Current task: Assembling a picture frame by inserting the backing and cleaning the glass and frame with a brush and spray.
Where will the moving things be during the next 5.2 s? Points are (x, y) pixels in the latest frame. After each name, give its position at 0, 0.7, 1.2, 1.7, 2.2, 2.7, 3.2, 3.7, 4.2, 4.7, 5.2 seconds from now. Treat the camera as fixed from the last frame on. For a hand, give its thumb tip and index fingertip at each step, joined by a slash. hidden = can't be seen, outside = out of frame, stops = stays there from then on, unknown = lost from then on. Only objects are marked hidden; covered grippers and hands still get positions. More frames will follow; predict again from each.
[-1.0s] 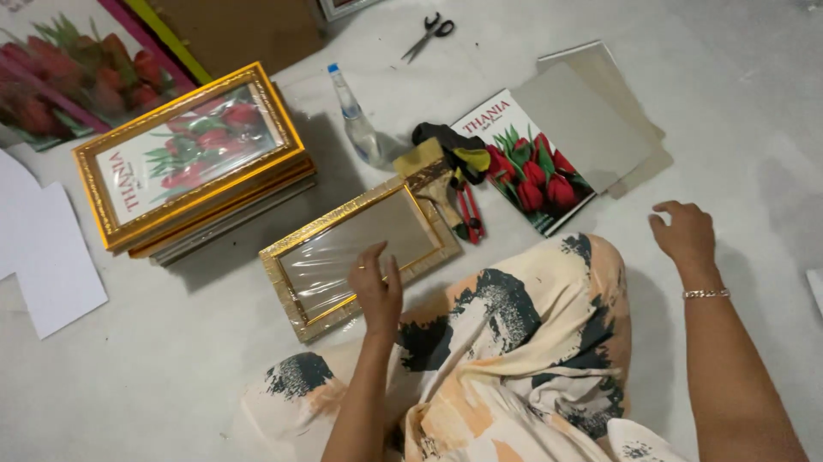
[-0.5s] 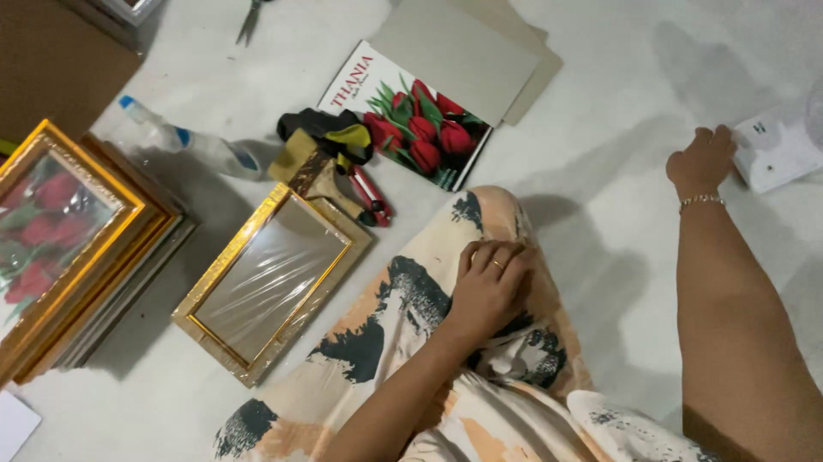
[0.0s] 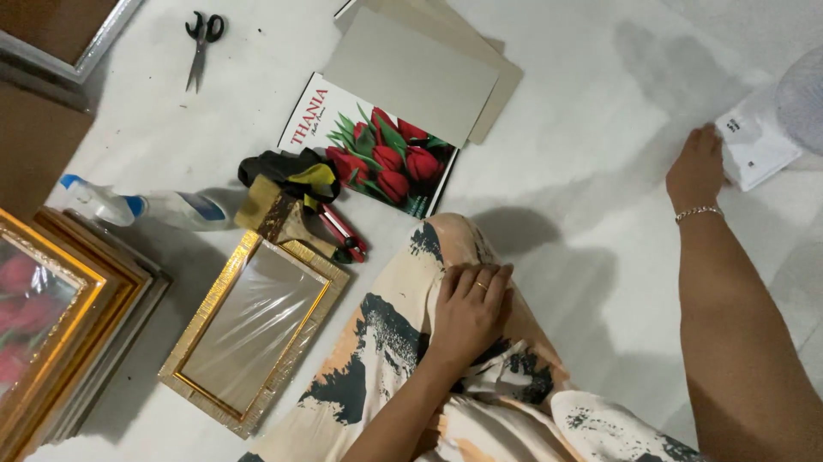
wide paint brush with wooden handle: (279, 218) (279, 218) (468, 210) (470, 227) (477, 357) (388, 354) (349, 326) (313, 330) (303, 279) (476, 239) (292, 318)
left hand: (509, 287)/(505, 261) (509, 316)/(512, 300) (333, 306)/(320, 287) (330, 291)/(313, 289) (335, 295)/(323, 292) (311, 286)/(320, 285) (303, 287)/(321, 284) (265, 305)/(308, 283) stops
right hand: (687, 162)/(703, 128) (601, 190)/(619, 166) (476, 245)/(485, 220) (496, 258)/(501, 227) (518, 274)/(536, 268) (434, 307)/(431, 294) (386, 295)/(383, 281) (337, 313)/(338, 300) (317, 255)/(333, 247) (497, 217)/(509, 218) (312, 294)/(314, 284)

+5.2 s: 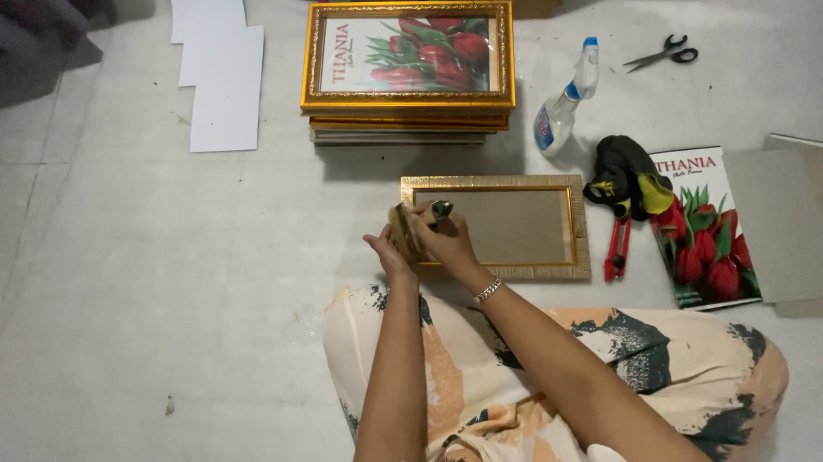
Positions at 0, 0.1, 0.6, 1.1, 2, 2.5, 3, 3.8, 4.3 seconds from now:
wide paint brush with wooden handle: (415, 226) (429, 230) (600, 234) (426, 241) (626, 189) (606, 145) (612, 140) stops
clear spray bottle with blue nozzle: (564, 103) (564, 103) (564, 103) (564, 103) (564, 103) (564, 103) (564, 103) (615, 251) (554, 265)
left hand: (362, 232)/(389, 219) (362, 235)/(386, 223) (373, 228)/(389, 220) (362, 233)/(375, 217) (377, 224)/(391, 216) stops
right hand: (412, 220)/(414, 211) (436, 222)/(434, 215) (595, 231)/(601, 234) (415, 236)/(417, 229) (616, 198)/(618, 193) (618, 198)/(585, 179) (568, 130)/(589, 96) (567, 203)/(573, 208) (508, 228)/(515, 235)

